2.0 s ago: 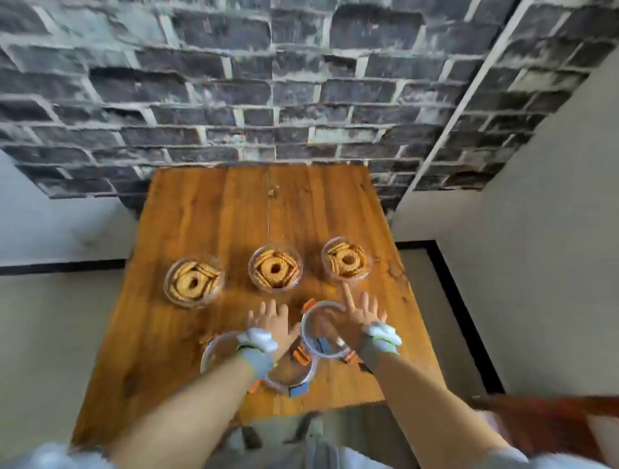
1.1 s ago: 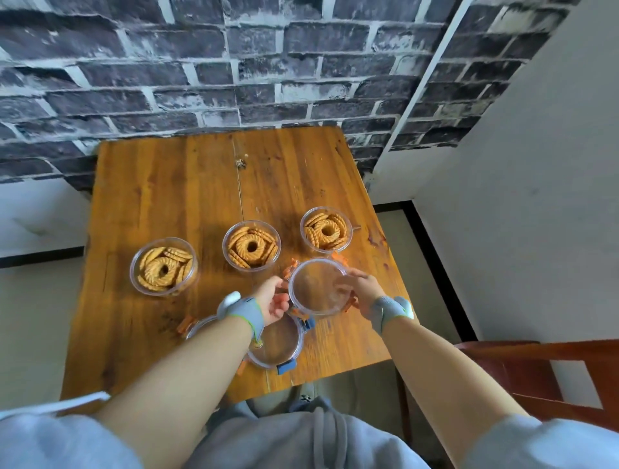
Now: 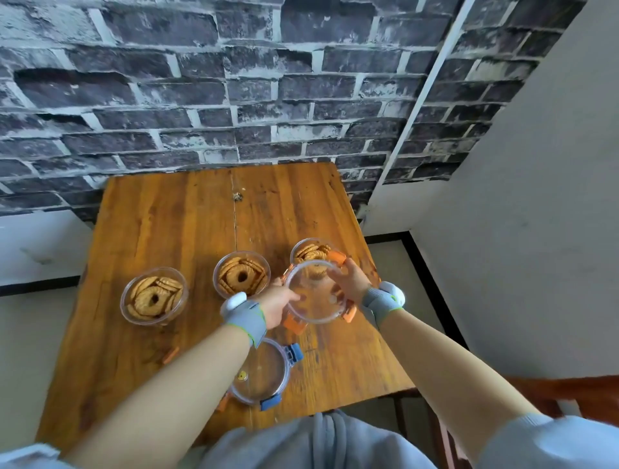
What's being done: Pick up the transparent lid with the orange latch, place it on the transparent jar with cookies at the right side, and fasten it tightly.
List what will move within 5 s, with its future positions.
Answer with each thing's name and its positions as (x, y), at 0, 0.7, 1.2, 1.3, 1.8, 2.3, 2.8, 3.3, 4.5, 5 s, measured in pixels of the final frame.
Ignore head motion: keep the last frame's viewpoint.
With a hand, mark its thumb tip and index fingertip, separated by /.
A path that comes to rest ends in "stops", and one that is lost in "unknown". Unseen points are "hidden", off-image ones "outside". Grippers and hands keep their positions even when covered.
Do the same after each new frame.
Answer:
transparent lid with orange latches: (315, 291) (322, 260) stops
left hand: (299, 297)/(296, 282) (302, 266)/(289, 235) (299, 261)/(293, 262) (300, 260)/(294, 259) (300, 260)/(293, 258) (299, 259)/(292, 256) (300, 260)/(291, 258) (300, 260)/(291, 259) (312, 259)/(284, 259) (304, 265)/(295, 275)
right hand: (328, 268)/(331, 266) (331, 245)/(333, 245) (334, 246)/(336, 265) (331, 246)/(336, 267) (331, 244)/(339, 271) (332, 242)/(342, 268) (319, 263)/(333, 237) (318, 261)/(331, 246) (321, 258)/(333, 245) (320, 260)/(332, 250)

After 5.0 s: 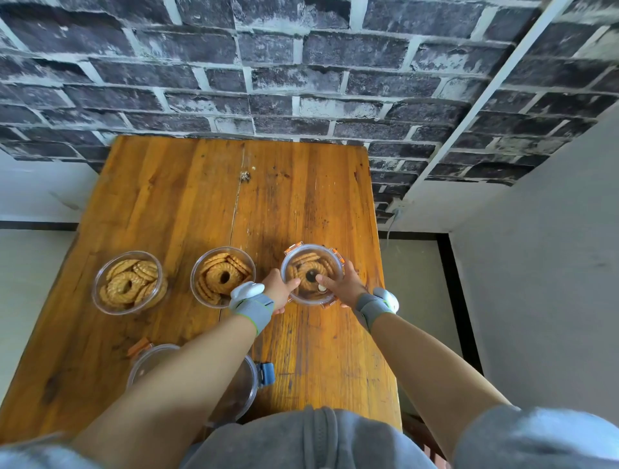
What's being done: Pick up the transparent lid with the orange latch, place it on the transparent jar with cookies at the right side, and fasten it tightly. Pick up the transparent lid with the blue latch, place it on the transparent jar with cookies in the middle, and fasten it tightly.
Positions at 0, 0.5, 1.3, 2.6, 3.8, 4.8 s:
transparent lid with blue latches: (230, 389) (230, 389) (230, 389) (193, 313) (204, 276) (227, 273)
left hand: (296, 277)/(285, 284) (296, 278)/(272, 255) (241, 329)/(236, 333) (167, 302)/(175, 283) (158, 254)/(193, 275) (206, 278)/(198, 251)
right hand: (315, 275)/(336, 261) (314, 277)/(335, 260) (311, 293)/(320, 314) (228, 289)/(224, 308) (227, 266)/(226, 264) (239, 267)/(253, 260)

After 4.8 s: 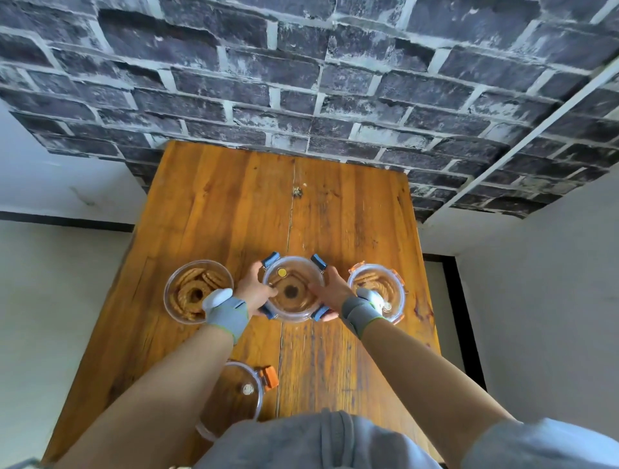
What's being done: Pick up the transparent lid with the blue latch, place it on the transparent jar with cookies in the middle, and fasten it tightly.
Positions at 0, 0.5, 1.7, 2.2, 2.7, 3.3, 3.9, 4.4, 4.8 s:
left hand: (277, 291)/(263, 263) (276, 295)/(265, 272) (278, 296)/(268, 294) (278, 297)/(269, 292) (276, 296)/(253, 267) (278, 284)/(264, 267) (277, 290)/(253, 305) (272, 305)/(258, 272) (257, 313)/(254, 320)
right hand: (309, 283)/(316, 275) (309, 288)/(313, 282) (311, 300)/(315, 293) (301, 291)/(317, 272) (303, 290)/(316, 274) (302, 288)/(318, 272) (305, 289)/(314, 281) (305, 288)/(313, 285) (297, 315)/(310, 344)

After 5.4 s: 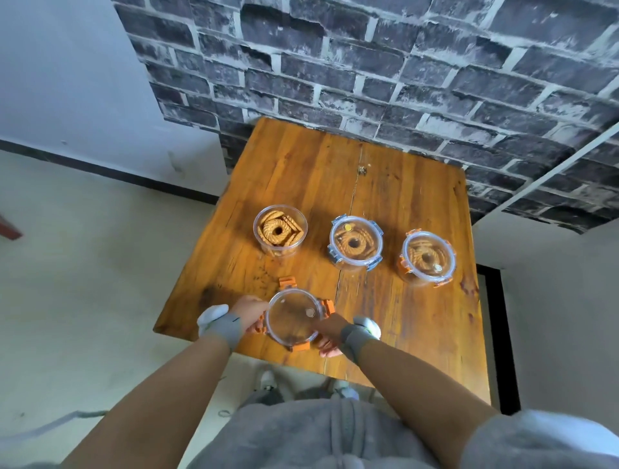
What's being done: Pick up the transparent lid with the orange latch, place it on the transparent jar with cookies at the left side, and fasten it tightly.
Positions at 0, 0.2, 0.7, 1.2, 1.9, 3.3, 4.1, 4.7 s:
transparent lid with orange latches: (294, 317) (291, 323) (296, 285) (289, 262) (281, 231) stops
left hand: (267, 311)/(264, 316) (270, 326)/(264, 327) (265, 279)/(275, 272) (266, 250)/(275, 248) (263, 226)/(257, 204) (263, 221)/(260, 213) stops
right hand: (313, 328)/(317, 338) (311, 338)/(313, 347) (330, 279)/(316, 290) (305, 270)/(306, 256) (297, 231)/(306, 212) (285, 240)/(300, 248) (288, 232)/(317, 219) (290, 229)/(308, 221)

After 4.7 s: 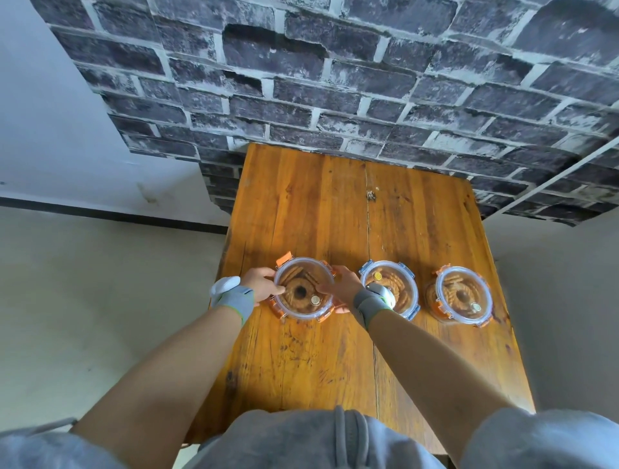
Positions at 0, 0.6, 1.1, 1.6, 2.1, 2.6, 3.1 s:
left hand: (286, 288)/(277, 273) (293, 278)/(294, 271) (304, 295)/(279, 258) (305, 294)/(280, 260) (290, 279)/(258, 280) (294, 297)/(283, 303) (294, 297)/(277, 288)
right hand: (315, 286)/(329, 269) (316, 283)/(336, 265) (315, 284)/(331, 273) (314, 285)/(329, 276) (315, 285)/(328, 279) (316, 285)/(324, 282) (316, 285)/(325, 283)

